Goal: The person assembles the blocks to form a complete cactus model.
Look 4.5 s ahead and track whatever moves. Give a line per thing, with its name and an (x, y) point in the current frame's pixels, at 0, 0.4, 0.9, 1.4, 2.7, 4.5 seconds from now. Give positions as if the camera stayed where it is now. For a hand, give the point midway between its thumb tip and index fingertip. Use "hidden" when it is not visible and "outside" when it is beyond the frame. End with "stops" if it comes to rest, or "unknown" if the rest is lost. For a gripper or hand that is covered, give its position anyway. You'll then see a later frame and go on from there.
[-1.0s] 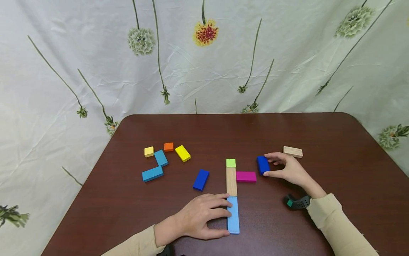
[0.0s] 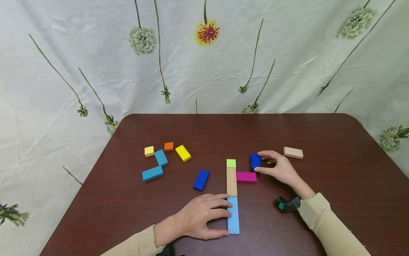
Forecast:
short natural wood block: (293, 152) (293, 152) (293, 152) (293, 152) (293, 152) (284, 154)
right hand: (248, 161) (247, 159) (245, 161) (245, 162) (284, 144) (274, 153)

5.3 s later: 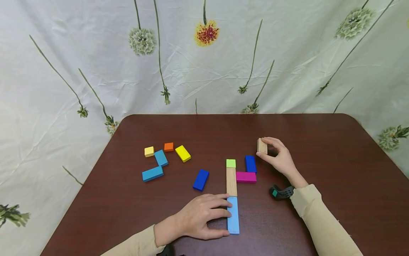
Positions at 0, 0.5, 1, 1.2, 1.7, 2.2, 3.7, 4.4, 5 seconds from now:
short natural wood block: (262, 146) (257, 147) (253, 146) (253, 146) (252, 147) (248, 148) stops
right hand: (252, 146) (246, 145) (243, 145) (243, 146) (244, 144) (241, 146) (241, 163) (224, 198) (223, 202)

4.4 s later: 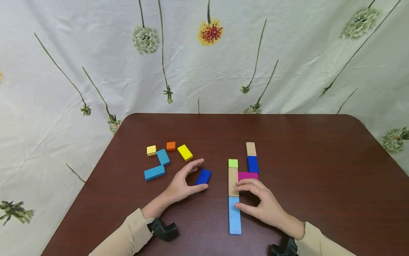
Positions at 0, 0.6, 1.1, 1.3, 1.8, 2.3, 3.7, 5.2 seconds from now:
dark blue rectangular block: (204, 178) (204, 179) (204, 174) (206, 169) (217, 157) (227, 148) (233, 150) (233, 152)
left hand: (197, 173) (199, 177) (200, 172) (201, 167) (210, 154) (221, 146) (226, 146) (197, 143)

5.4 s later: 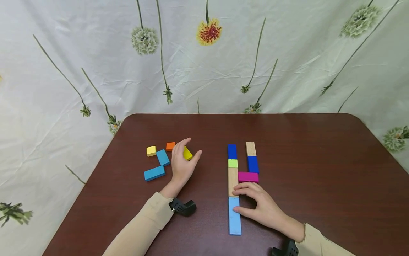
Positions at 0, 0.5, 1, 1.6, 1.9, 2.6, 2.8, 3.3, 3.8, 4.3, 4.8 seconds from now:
yellow rectangular block: (187, 154) (187, 154) (186, 152) (199, 147) (210, 142) (227, 136) (228, 135) (231, 136) stops
left hand: (189, 144) (184, 147) (181, 149) (192, 143) (204, 139) (221, 133) (222, 132) (225, 133) (225, 133) (224, 133) (222, 135)

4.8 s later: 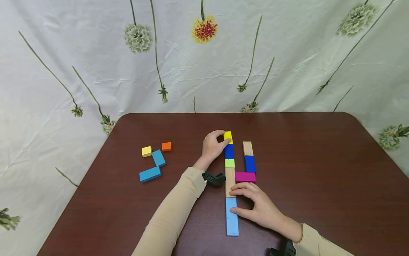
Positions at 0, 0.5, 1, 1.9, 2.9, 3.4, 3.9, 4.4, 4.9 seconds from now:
small orange square block: (166, 146) (166, 146) (166, 146) (166, 146) (166, 146) (167, 146) (169, 140) (188, 133) (209, 128)
left hand: (219, 135) (219, 135) (220, 135) (182, 124) (161, 140) (161, 144) (164, 139) (181, 132) (202, 127)

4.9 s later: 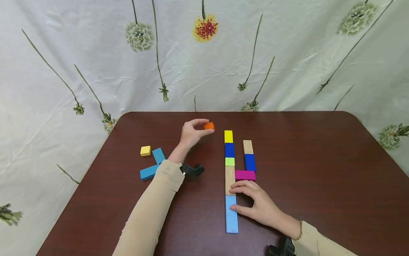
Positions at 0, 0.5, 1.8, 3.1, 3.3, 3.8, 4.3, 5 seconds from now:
small orange square block: (209, 127) (222, 125) (227, 125) stops
left hand: (202, 126) (215, 123) (221, 124) (218, 124) (218, 124) (212, 119) (186, 116) (156, 144)

